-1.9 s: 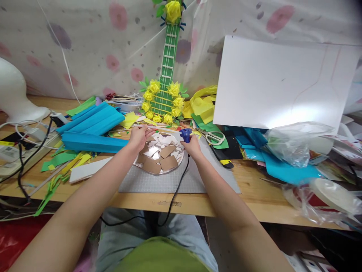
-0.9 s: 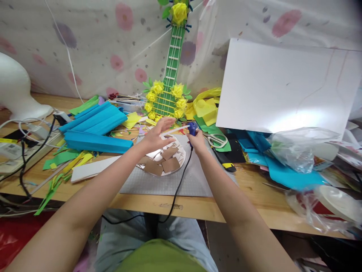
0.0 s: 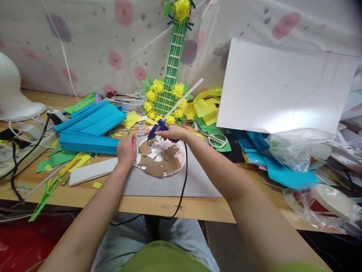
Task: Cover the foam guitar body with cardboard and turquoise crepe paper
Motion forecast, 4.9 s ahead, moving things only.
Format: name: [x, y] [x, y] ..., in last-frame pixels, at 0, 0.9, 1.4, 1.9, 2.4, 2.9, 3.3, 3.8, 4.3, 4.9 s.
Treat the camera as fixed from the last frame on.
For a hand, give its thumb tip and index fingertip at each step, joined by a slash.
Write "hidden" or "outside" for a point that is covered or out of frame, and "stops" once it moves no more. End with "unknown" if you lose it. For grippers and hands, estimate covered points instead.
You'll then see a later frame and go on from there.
blue hot glue gun: [158, 128] [179, 125] [184, 127] [193, 135] [192, 135] [187, 138] [178, 138] [181, 140] [161, 150] [186, 152]
long translucent glue stick: [183, 98] [205, 100] [212, 106] [220, 113] [222, 114] [218, 114] [209, 108] [208, 115] [191, 119] [213, 120]
left hand: [135, 139]/[136, 135] [134, 139]/[136, 136] [134, 139]/[135, 136] [133, 139]/[134, 135] [134, 140]/[134, 136] [137, 132]/[139, 129] [191, 122]/[189, 124] [189, 116]/[187, 119] [140, 121]/[140, 121] [125, 127]/[127, 128]
right hand: [154, 135]/[162, 136] [176, 130]/[183, 132] [180, 131]/[187, 135] [190, 139]/[196, 143] [188, 138]/[195, 142] [186, 141]/[192, 145] [177, 143]/[182, 147] [178, 145]/[182, 149] [157, 156]/[168, 157] [183, 157]/[192, 158]

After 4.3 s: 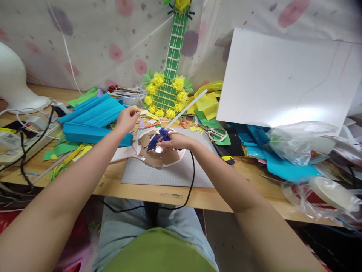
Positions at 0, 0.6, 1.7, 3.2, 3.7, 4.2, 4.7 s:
blue hot glue gun: [158, 139] [182, 141] [170, 128] [201, 130] stops
long translucent glue stick: [187, 107] [209, 109] [199, 98] [232, 131] stops
turquoise crepe paper sheet: [93, 134] [93, 134] [104, 138] [101, 105] [103, 73] [143, 104] [152, 129]
left hand: [139, 113]/[140, 114] [126, 119]/[127, 120] [111, 133]/[100, 127] [88, 89]/[78, 89] [93, 72]/[90, 68] [133, 89]/[137, 88] [138, 105]/[139, 99]
right hand: [156, 146]/[166, 149] [180, 148]/[190, 149] [168, 135]/[175, 135] [197, 134]/[203, 133] [182, 134]/[188, 135] [160, 97]/[154, 98] [180, 131]/[177, 127]

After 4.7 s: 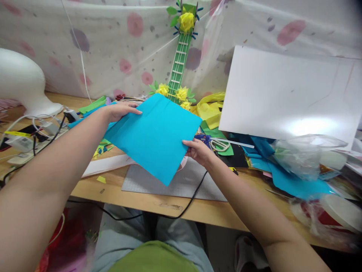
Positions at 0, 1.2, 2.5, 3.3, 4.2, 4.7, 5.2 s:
turquoise crepe paper sheet: [155, 137] [170, 151] [167, 152] [164, 159] stops
left hand: [143, 113]/[144, 108] [165, 126]/[165, 125] [176, 147]/[172, 139] [173, 151]/[171, 142] [172, 156]/[172, 146] [178, 160]/[177, 148] [177, 159]/[176, 148]
right hand: [182, 140]/[180, 135] [178, 163]/[173, 174] [177, 148]/[179, 140] [178, 160]/[177, 146] [180, 177]/[182, 181] [178, 175]/[177, 175] [172, 182]/[172, 151]

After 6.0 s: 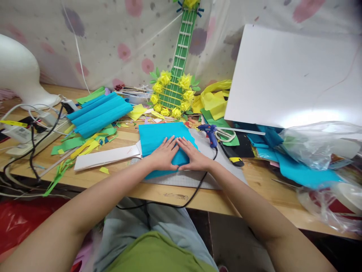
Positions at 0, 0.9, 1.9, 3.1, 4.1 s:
left hand: [178, 168]/[181, 144] [180, 165]/[181, 142] [172, 132]/[162, 128] stops
right hand: [179, 168]/[177, 140] [178, 137]/[179, 132] stops

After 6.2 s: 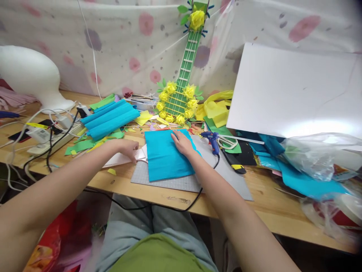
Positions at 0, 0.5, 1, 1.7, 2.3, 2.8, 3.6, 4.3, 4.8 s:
blue hot glue gun: [212, 139] [212, 139] [212, 139] [212, 139] [212, 137] [215, 136] [161, 151] stops
long translucent glue stick: [242, 139] [242, 139] [242, 139] [242, 139] [242, 139] [250, 157] [191, 181] [190, 184] [190, 184]
white foam guitar cutout with cardboard pieces: [140, 155] [135, 112] [161, 132] [163, 138] [162, 133] stops
turquoise crepe paper sheet: [170, 155] [169, 110] [169, 143] [168, 145] [169, 139] [168, 135] stops
left hand: [138, 162]/[136, 154] [131, 118]/[125, 104] [131, 123]/[133, 126] [155, 144]/[157, 137] [174, 148]/[168, 133] [151, 130]/[154, 126] [136, 125]/[134, 126] [138, 125]/[136, 127] [138, 127]/[138, 128]
right hand: [171, 135]/[171, 131] [203, 111]/[203, 108] [203, 121]/[192, 124] [199, 145]/[197, 146] [208, 139]/[211, 143] [208, 137]/[205, 141] [165, 155]/[165, 154] [166, 156]/[167, 156] [167, 156]/[168, 156]

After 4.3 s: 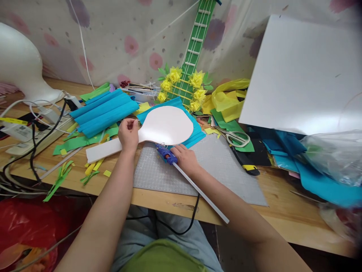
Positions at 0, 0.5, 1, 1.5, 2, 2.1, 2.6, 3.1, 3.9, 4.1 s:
blue hot glue gun: [167, 154] [168, 154] [173, 156] [181, 157] [174, 157] [171, 156] [179, 158] [184, 157] [185, 156] [187, 157]
long translucent glue stick: [201, 193] [201, 192] [210, 194] [220, 196] [209, 195] [204, 195] [214, 198] [224, 197] [224, 194] [227, 192]
right hand: [170, 156]/[171, 156] [171, 156]/[172, 155] [175, 156]/[177, 156] [183, 158]/[184, 158] [175, 157]/[177, 157] [172, 157]/[175, 156] [180, 158]/[182, 158] [185, 158]/[185, 157] stops

